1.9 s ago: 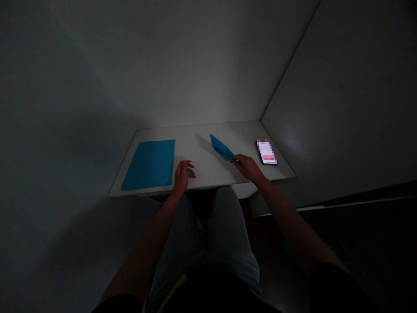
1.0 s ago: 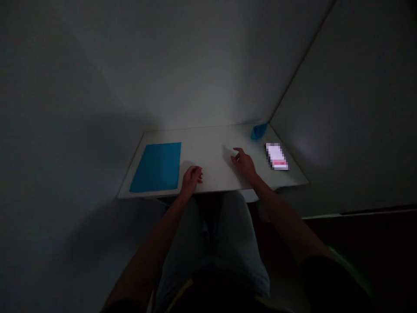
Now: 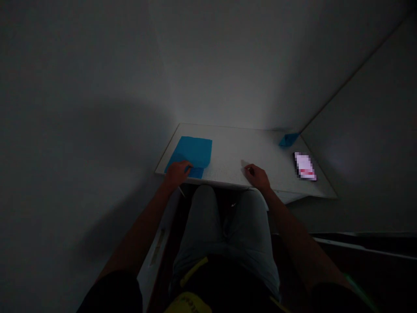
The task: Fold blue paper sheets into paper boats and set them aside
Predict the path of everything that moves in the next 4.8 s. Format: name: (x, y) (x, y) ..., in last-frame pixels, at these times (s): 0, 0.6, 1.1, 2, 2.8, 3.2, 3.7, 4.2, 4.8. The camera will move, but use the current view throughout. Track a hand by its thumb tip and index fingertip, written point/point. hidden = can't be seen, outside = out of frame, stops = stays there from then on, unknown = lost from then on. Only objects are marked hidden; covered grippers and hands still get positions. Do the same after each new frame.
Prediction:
blue paper sheet: (192, 152) (237, 146) (246, 165) (238, 172) (242, 170) (242, 173) (237, 172) stops
left hand: (194, 168)/(193, 168) (237, 133)/(236, 126) unknown
right hand: (245, 171)/(244, 170) (250, 152)/(247, 146) (263, 155)/(259, 153) (253, 167)/(257, 158) (248, 171)/(252, 160) (247, 163)/(253, 162) (240, 179)/(238, 170) (241, 186)/(238, 172) (243, 185)/(239, 174)

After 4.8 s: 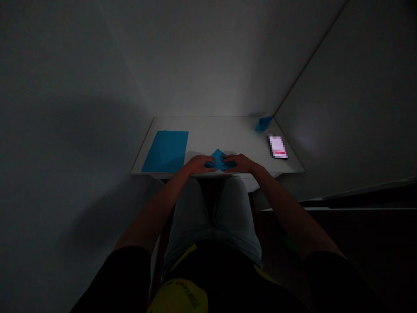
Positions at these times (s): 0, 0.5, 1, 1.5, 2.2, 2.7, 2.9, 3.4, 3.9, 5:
blue paper sheet: (219, 161) (219, 160) (219, 162) (219, 162) (218, 161) (219, 167) (220, 164) (218, 162) (220, 169) (220, 168)
left hand: (215, 171)/(216, 165) (214, 169)/(215, 163) (214, 167)/(215, 163) (211, 163)/(214, 157) (214, 172)/(216, 164) (204, 176)/(210, 171) (206, 167)/(207, 164) (204, 159)/(204, 150) (205, 177)/(209, 167) (206, 168)/(204, 161)
right hand: (225, 173)/(221, 162) (226, 170)/(222, 160) (227, 170)/(222, 160) (225, 162)/(222, 158) (222, 175)/(220, 163) (235, 175)/(228, 171) (235, 166)/(232, 165) (230, 158)/(232, 149) (234, 176)/(229, 166) (233, 164)/(230, 156)

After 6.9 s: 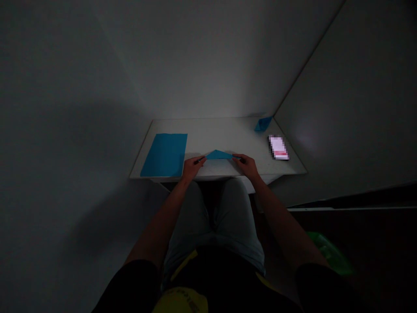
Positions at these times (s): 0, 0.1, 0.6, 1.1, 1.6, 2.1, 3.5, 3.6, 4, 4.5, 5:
blue paper sheet: (218, 155) (218, 155) (219, 157) (217, 155) (218, 153) (215, 156) (206, 157) (206, 156) (205, 161) (210, 169) (217, 169)
left hand: (206, 158)/(205, 157) (205, 158)/(205, 156) (207, 159)/(207, 163) (207, 164)/(208, 155) (208, 165)/(209, 155) (207, 158)/(210, 154) (201, 153)/(202, 148) (201, 152)/(201, 146) (199, 163)/(201, 152) (204, 178)/(207, 172) (209, 168)/(211, 165)
right hand: (233, 158)/(232, 156) (232, 158)/(232, 156) (234, 153)/(234, 155) (219, 156)/(226, 143) (218, 153)/(221, 146) (214, 155)/(214, 148) (213, 157)/(213, 149) (212, 159)/(211, 150) (213, 170)/(208, 161) (217, 179)/(214, 167) (226, 166)/(225, 167)

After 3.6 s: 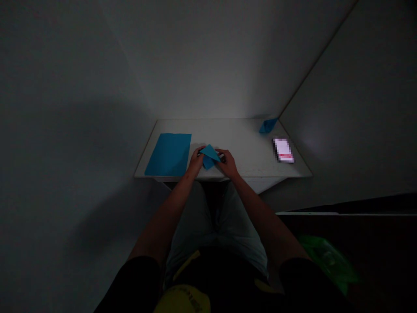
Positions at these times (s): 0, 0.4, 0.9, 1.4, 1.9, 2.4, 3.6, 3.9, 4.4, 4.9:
blue paper sheet: (210, 156) (209, 162) (213, 170) (221, 170) (221, 172) (223, 164) (223, 156) (222, 159) (220, 161) (220, 157)
left hand: (205, 152)/(205, 147) (203, 163)/(205, 153) (207, 178)/(210, 172) (212, 169)/(215, 165) (214, 181)/(219, 171) (213, 167)/(215, 164) (221, 165)/(218, 160) (223, 169)/(220, 160) (218, 165)/(218, 156) (215, 162)/(216, 159)
right hand: (216, 160)/(215, 150) (217, 170)/(212, 162) (220, 179)/(218, 167) (229, 167)/(229, 168) (227, 180)/(223, 167) (231, 165)/(228, 161) (217, 160)/(220, 154) (220, 163)/(219, 156) (222, 161)/(222, 152) (227, 159)/(224, 157)

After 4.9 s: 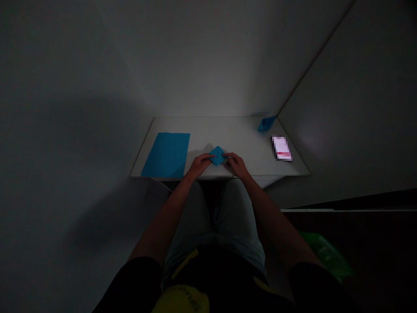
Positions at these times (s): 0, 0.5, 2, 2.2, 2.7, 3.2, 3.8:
blue paper sheet: (218, 156) (218, 159) (217, 155) (218, 158) (263, 138) (260, 135) (256, 130)
left hand: (213, 161)/(214, 158) (214, 158)/(214, 159) (210, 154)/(207, 160) (211, 155)/(208, 159) (211, 155)/(210, 155) (213, 156)/(211, 159) (185, 175)/(177, 162)
right hand: (225, 157)/(222, 156) (223, 157)/(224, 159) (231, 160)/(232, 154) (230, 168)/(229, 165) (267, 152)/(262, 152) unknown

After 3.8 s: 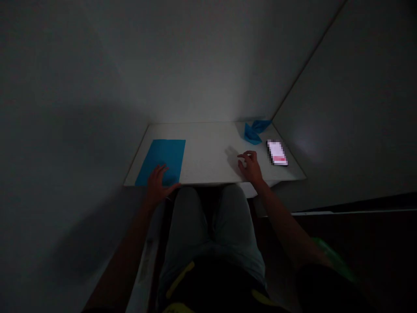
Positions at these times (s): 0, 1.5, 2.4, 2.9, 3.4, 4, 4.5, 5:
blue paper sheet: (163, 161) (214, 156) (213, 164) (214, 168) stops
left hand: (180, 183)/(172, 169) (201, 158)/(199, 161) (195, 158)/(195, 158) (200, 160)/(196, 156) (197, 160)/(196, 157) (211, 176)/(212, 167) (210, 184)/(210, 170) (208, 179)/(208, 174)
right hand: (239, 161)/(237, 155) (229, 155)/(229, 157) (231, 156)/(231, 155) (228, 157)/(231, 150) (224, 162)/(228, 149) (218, 172)/(214, 163) (215, 183)/(213, 167) (219, 180)/(216, 169)

